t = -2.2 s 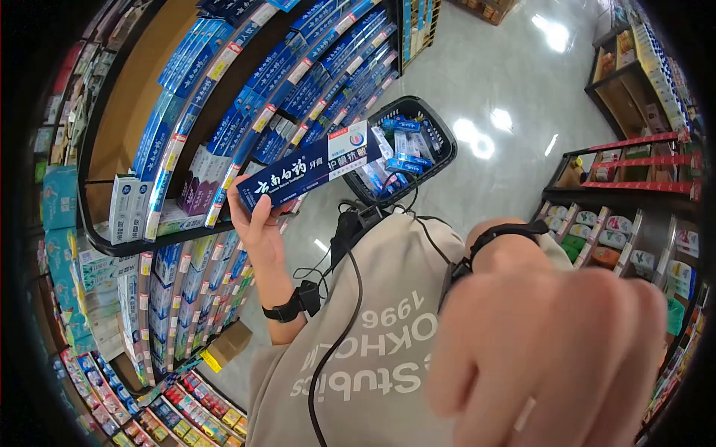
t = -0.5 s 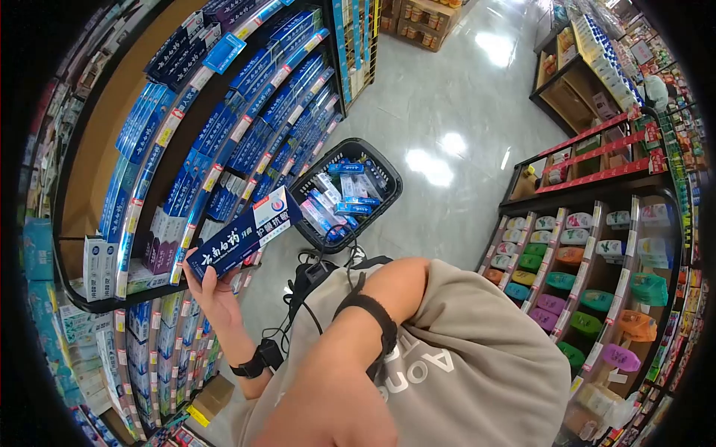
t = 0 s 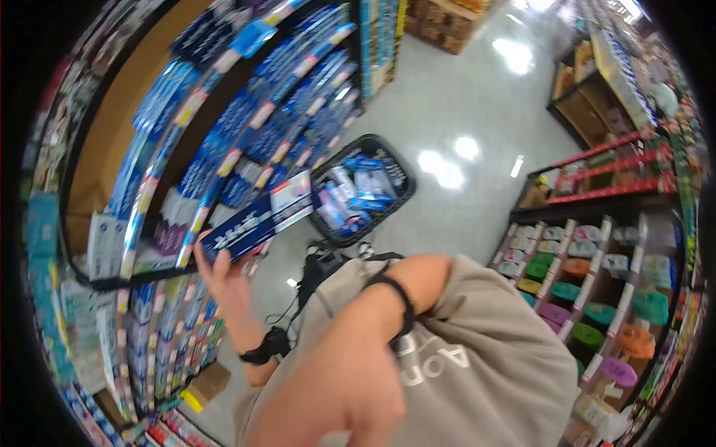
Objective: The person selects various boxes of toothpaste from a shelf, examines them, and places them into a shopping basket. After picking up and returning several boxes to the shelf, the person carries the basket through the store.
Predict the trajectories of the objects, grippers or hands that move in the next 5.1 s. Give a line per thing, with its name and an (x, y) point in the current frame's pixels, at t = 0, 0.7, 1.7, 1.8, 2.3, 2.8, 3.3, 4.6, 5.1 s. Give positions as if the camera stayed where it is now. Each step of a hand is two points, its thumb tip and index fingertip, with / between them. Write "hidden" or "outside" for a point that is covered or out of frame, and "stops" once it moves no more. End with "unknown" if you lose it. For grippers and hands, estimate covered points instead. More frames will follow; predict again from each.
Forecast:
dark navy toothpaste box: (257, 220) (260, 226) (266, 235) (268, 234) (264, 234) (263, 238) stops
left hand: (224, 251)/(209, 231) (222, 255)/(207, 232) (228, 260)/(209, 235) (231, 260)/(211, 234) (228, 260)/(206, 235) (230, 266)/(209, 239) stops
right hand: outside (332, 196)/(323, 177) (335, 213)/(318, 187) (338, 213)/(320, 186) (332, 214)/(316, 192) (330, 215)/(313, 191) (329, 214)/(312, 189) (328, 223)/(312, 199) (332, 221)/(314, 199)

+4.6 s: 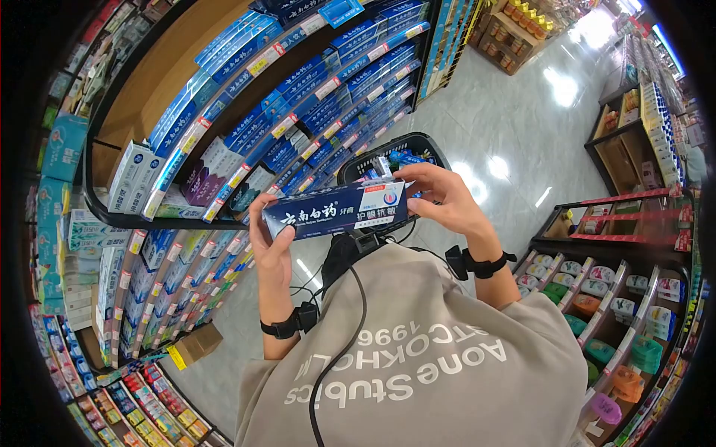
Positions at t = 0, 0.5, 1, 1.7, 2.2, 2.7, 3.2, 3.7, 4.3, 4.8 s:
dark navy toothpaste box: (336, 210) (336, 207) (337, 207) (344, 200) (347, 201) (345, 201) stops
left hand: (291, 230)/(270, 197) (293, 225)/(271, 192) (292, 227)/(273, 196) (299, 214)/(281, 185) (308, 220)/(287, 189) (306, 220)/(286, 191) (307, 222)/(286, 192) (306, 224)/(286, 194) (302, 222)/(282, 193) (301, 222)/(280, 193)
right hand: (410, 204)/(398, 177) (413, 203)/(399, 178) (411, 199)/(399, 174) (417, 191)/(409, 169) stops

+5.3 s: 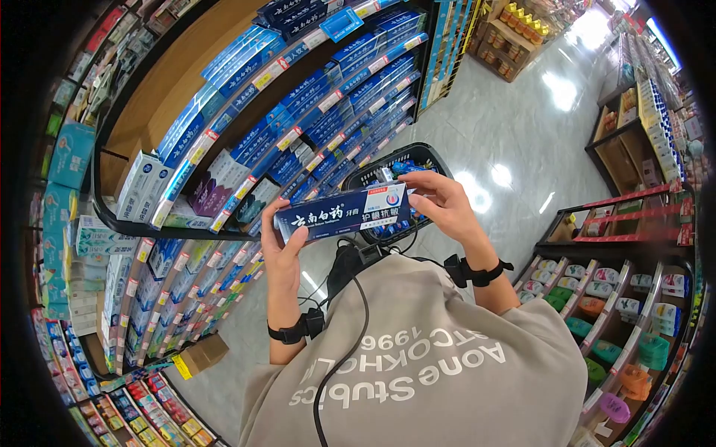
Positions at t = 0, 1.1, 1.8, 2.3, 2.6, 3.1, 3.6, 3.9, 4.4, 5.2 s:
dark navy toothpaste box: (341, 213) (341, 211) (352, 175) (338, 117) (306, 32) outside outside outside outside hidden
left hand: (303, 229)/(283, 202) (304, 227)/(286, 200) (323, 198)/(297, 175) (324, 141)/(329, 97) (289, 45)/(289, 23) outside (309, 5)/outside (311, 11)/outside (308, 15)/outside (365, 146)/(363, 145)
right hand: (412, 199)/(403, 178) (411, 197)/(402, 178) (409, 181)/(408, 145) (385, 126)/(383, 89) (393, 92)/(399, 64) (437, 109)/(433, 98) (443, 102)/(438, 94) (442, 104)/(437, 97) (436, 105)/(431, 101) (437, 167)/(434, 168)

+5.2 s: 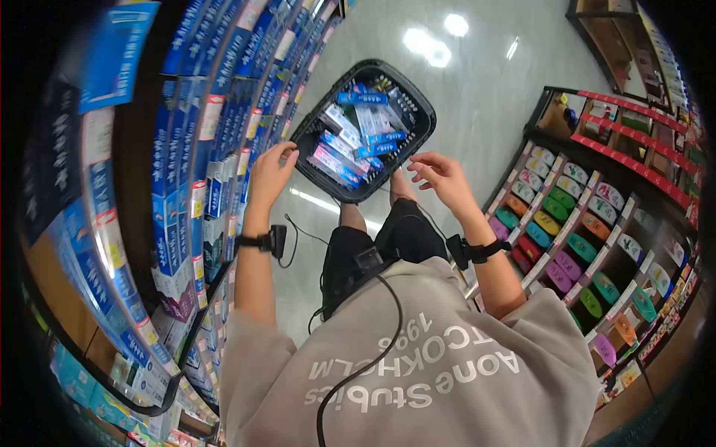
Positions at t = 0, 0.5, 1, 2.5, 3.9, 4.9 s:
blue and pink toothpaste box: (335, 168) (337, 166) (326, 169) (341, 281) (298, 414) (311, 414)
left hand: (296, 154)/(292, 148) (322, 157)/(309, 154) (319, 168)/(307, 158) (308, 300)/(273, 290) (271, 405)/(258, 391) (289, 405)/(269, 394)
right hand: (416, 165)/(411, 160) (417, 198)/(415, 198) (410, 193)/(403, 188) (403, 219)/(372, 165) (324, 405)/(290, 375) (344, 405)/(309, 376)

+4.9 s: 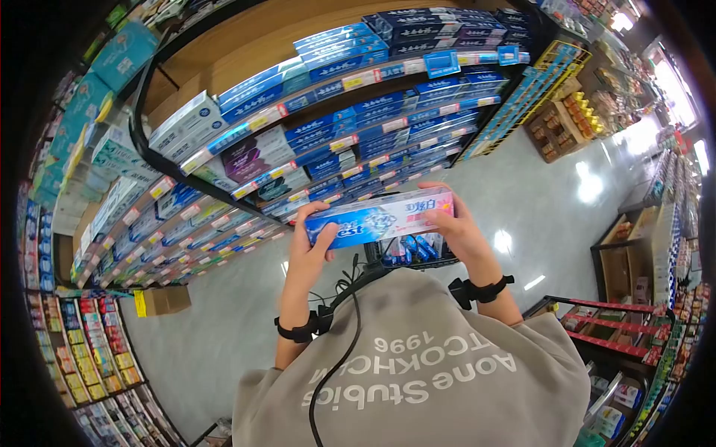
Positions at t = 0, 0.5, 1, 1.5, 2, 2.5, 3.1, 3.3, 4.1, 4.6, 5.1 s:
blue and pink toothpaste box: (379, 218) (371, 228) (386, 236) (401, 232) (400, 229) (394, 223) (390, 218) (389, 221) (385, 211) (388, 214) (391, 217)
left hand: (334, 225)/(326, 208) (333, 246)/(317, 219) (348, 262)/(315, 216) (363, 257)/(336, 209) (362, 251)/(334, 206) (353, 237)/(330, 203) (338, 231)/(329, 203) (335, 227)/(335, 213) (313, 213)/(334, 224) (326, 217)/(336, 234) (349, 248)/(319, 199)
right hand: (426, 215)/(420, 188) (418, 222)/(414, 194) (432, 249)/(432, 208) (445, 249)/(448, 208) (443, 245)/(445, 204) (438, 238)/(445, 177) (437, 218)/(436, 187) (438, 209)/(433, 194) (446, 199)/(435, 192) (444, 195)/(438, 204) (446, 218)/(440, 177)

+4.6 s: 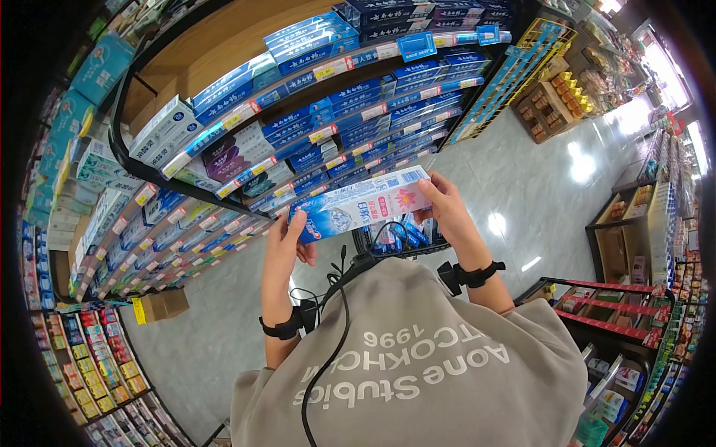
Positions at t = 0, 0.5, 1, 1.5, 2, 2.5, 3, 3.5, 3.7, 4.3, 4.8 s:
blue and pink toothpaste box: (361, 203) (362, 206) (369, 212) (365, 209) (411, 192) (463, 188) (395, 225) (319, 321) (293, 356) (253, 397) (241, 401)
left hand: (298, 211)/(311, 227) (321, 241)/(289, 193) (332, 252)/(303, 200) (326, 244)/(305, 208) (372, 222)/(348, 189) (430, 216)/(411, 184) (375, 270)/(339, 247) (303, 354)/(275, 330) (280, 381)/(254, 359) (252, 419)/(232, 403) (242, 422)/(225, 408)
right hand: (420, 180)/(415, 190) (421, 204)/(414, 162) (413, 213)/(417, 161) (411, 214)/(411, 171) (454, 197)/(452, 159) (496, 189)/(491, 158) (433, 210)/(418, 174) (357, 311)/(341, 267) (323, 347)/(304, 309) (253, 374)/(241, 354) (236, 373)/(229, 362)

